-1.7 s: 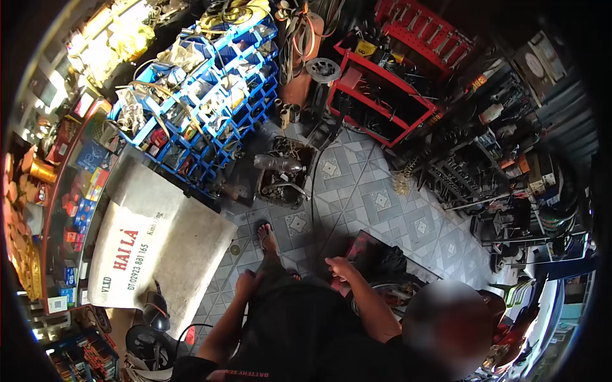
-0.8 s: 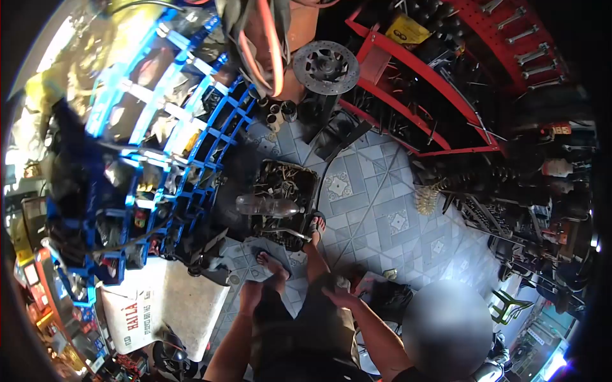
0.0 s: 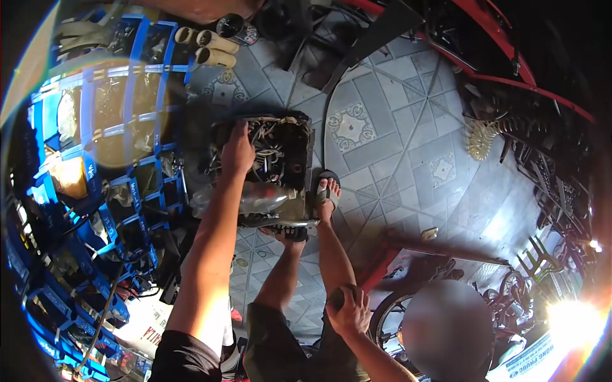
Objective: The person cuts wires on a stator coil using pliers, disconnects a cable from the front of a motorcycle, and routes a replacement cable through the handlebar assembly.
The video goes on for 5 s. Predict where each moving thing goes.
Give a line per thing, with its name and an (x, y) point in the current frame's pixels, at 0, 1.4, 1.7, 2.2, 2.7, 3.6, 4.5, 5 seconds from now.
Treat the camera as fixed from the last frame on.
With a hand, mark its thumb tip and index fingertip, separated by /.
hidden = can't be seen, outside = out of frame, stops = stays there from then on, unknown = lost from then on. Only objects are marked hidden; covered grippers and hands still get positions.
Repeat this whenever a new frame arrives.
stator coil with wire lead: hidden (253, 201) (251, 205) (196, 195) (178, 201) (240, 143) stops
dark stator coil with copper windings: hidden hidden hidden hidden hidden hidden (262, 176) (264, 203)
left hand: (247, 144)/(244, 121) (263, 219)/(249, 208) (260, 222)/(249, 213) (200, 209)/(194, 203) (158, 216)/(167, 218) (284, 189)/(284, 188) (267, 191)/(266, 180) (253, 214)/(249, 207)
right hand: (332, 306)/(345, 289) (324, 306)/(333, 291) (323, 308)/(333, 293) (322, 308)/(333, 295) (322, 306)/(333, 294) (324, 308)/(335, 294) (327, 304)/(337, 290) (327, 302)/(338, 289)

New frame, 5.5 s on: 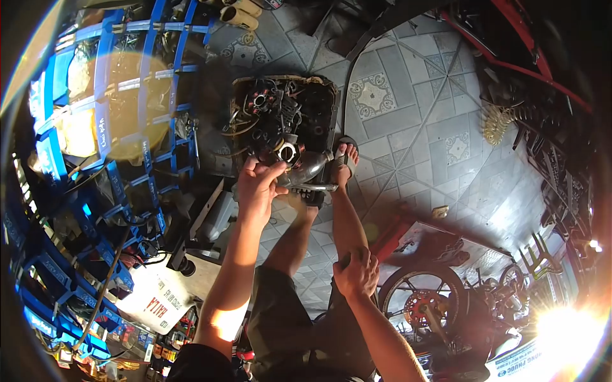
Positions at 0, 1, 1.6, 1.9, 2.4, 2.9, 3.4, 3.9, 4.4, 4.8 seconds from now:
clear plastic bottle: (308, 167) (280, 105) (293, 46) stops
bent chrome pipe: (314, 187) (314, 187) (314, 187) (308, 181) (379, 85) (260, 128) (264, 149) stops
silver ring plate with holes: hidden (273, 162) (273, 162) (273, 162) (273, 162) (273, 162) (273, 162) (276, 163) (319, 129) hidden
left hand: (280, 165)/(275, 157) (259, 136)/(249, 107) (257, 172)/(252, 175) (277, 170)/(283, 169) (377, 128)/(376, 123) (283, 129)/(284, 123) (280, 170)/(271, 168) (276, 166)/(279, 171) (317, 133)/(322, 138) (287, 160)/(287, 159)
right hand: (341, 265)/(354, 251) (344, 268)/(356, 255) (343, 271)/(357, 256) (340, 272)/(354, 257) (330, 271)/(343, 257) (347, 270)/(358, 260) (338, 268)/(346, 257) (340, 264)/(347, 252) (344, 268)/(352, 256) (340, 262)/(348, 250)

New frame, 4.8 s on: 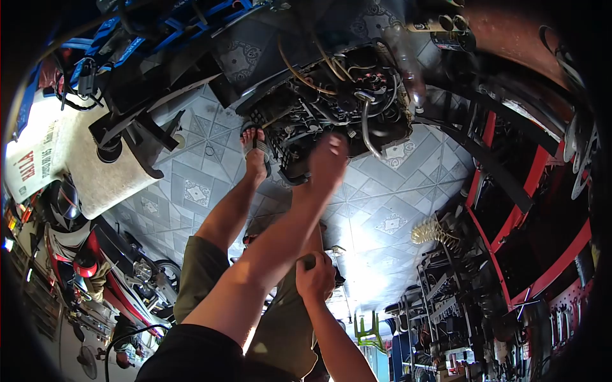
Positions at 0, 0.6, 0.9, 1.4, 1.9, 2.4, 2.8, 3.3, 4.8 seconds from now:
dark metal bracket: hidden (288, 113) (366, 159) (317, 156) hidden hidden hidden hidden hidden
metal part with yellow hose: (301, 76) (301, 76) (301, 76) (301, 76) (308, 86) (312, 91) (372, 121) (396, 127) (396, 127)
left hand: (349, 146)/(343, 142) (303, 140)/(286, 124) (365, 181)/(351, 167) (327, 171)/(316, 168) (314, 88)/(299, 85) (308, 79)/(304, 83) (373, 120)/(364, 112) (319, 107)/(308, 91) (331, 111)/(328, 110)
right hand: (304, 261)/(316, 254) (310, 261)/(321, 253) (307, 263)/(321, 252) (309, 260)/(321, 252) (314, 262)/(324, 253) stops

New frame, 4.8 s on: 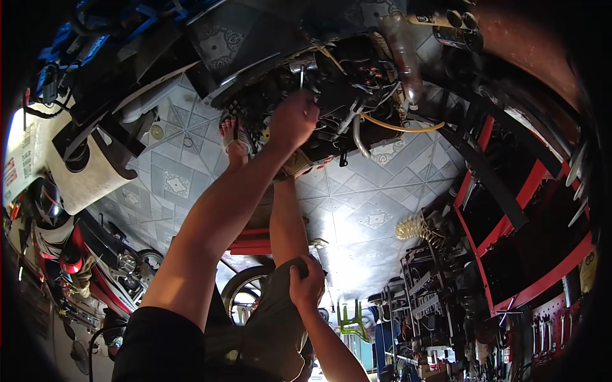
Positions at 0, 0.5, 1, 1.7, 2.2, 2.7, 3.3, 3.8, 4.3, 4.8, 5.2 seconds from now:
stator coil with wire lead: hidden hidden hidden hidden hidden hidden (354, 55) (234, 115) outside outside outside
left hand: (315, 107)/(313, 106) (300, 68)/(302, 73) (311, 69)/(301, 64) (298, 72)/(299, 73) (316, 97)/(309, 80) (348, 105)/(341, 87) (363, 81)/(361, 72) (243, 136)/(240, 119) outside unknown
right hand: (295, 268)/(305, 258) (295, 268)/(304, 258) (298, 268)/(306, 258) (290, 267)/(302, 256) (284, 262)/(297, 252) (280, 264)/(294, 253) (292, 269)/(304, 259) (294, 276)/(307, 268) (305, 328)/(306, 322) (334, 344)/(329, 336) (419, 378)/(420, 368)

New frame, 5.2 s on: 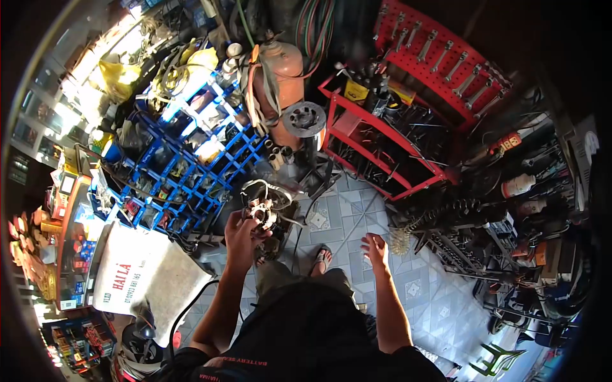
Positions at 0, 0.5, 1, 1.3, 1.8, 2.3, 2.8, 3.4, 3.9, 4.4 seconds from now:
stator coil with wire lead: (259, 214) (321, 203) (315, 162) (303, 157) (304, 152) (295, 150) (288, 190) (298, 222) (269, 197) (220, 182)
green-handled pliers: hidden hidden hidden hidden hidden hidden hidden hidden (388, 167) (313, 186)
left hand: (254, 222)/(252, 213) (314, 208)/(312, 199) (289, 166)/(296, 161) (273, 145)/(277, 144) (262, 161)/(249, 145) (289, 159)/(297, 152) (291, 191)/(289, 188) (301, 220)/(296, 222) (273, 195)/(267, 194) (197, 197)/(215, 168)
right hand: (367, 236)/(365, 235) (345, 212)/(336, 199) (331, 170)/(326, 155) (320, 162)/(317, 154) (314, 151)/(307, 157) (312, 155)/(307, 158) (383, 167)/(387, 172) (391, 156)/(398, 159) (389, 163)/(394, 166) (347, 173)/(315, 179)

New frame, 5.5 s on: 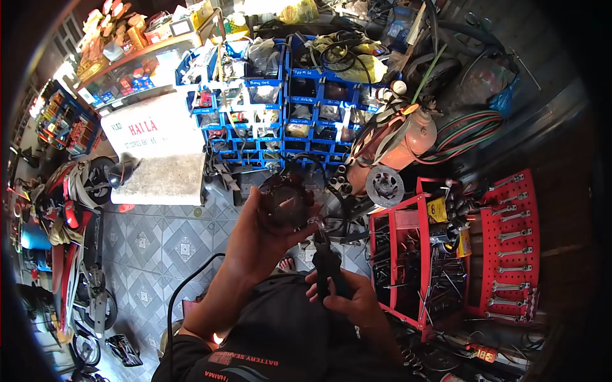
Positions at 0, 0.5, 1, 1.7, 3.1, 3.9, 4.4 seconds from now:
stator coil with wire lead: (285, 202) (291, 211) (295, 212) (297, 206) (291, 206) stops
green-handled pliers: (326, 260) (309, 270) (308, 272) (316, 265) (314, 263) (317, 264) (319, 269)
left hand: (254, 188)/(295, 184) (286, 210)/(293, 196) (304, 214)/(302, 201) (324, 223)/(291, 199) (300, 201)/(294, 190) (299, 212)/(295, 192) (273, 188)/(295, 202)
right hand: (330, 300)/(315, 276) (325, 299)/(303, 277) (325, 289)/(302, 279) (336, 267)/(329, 284) (338, 275)/(324, 292) (336, 269)/(331, 284) (334, 270)/(331, 284)

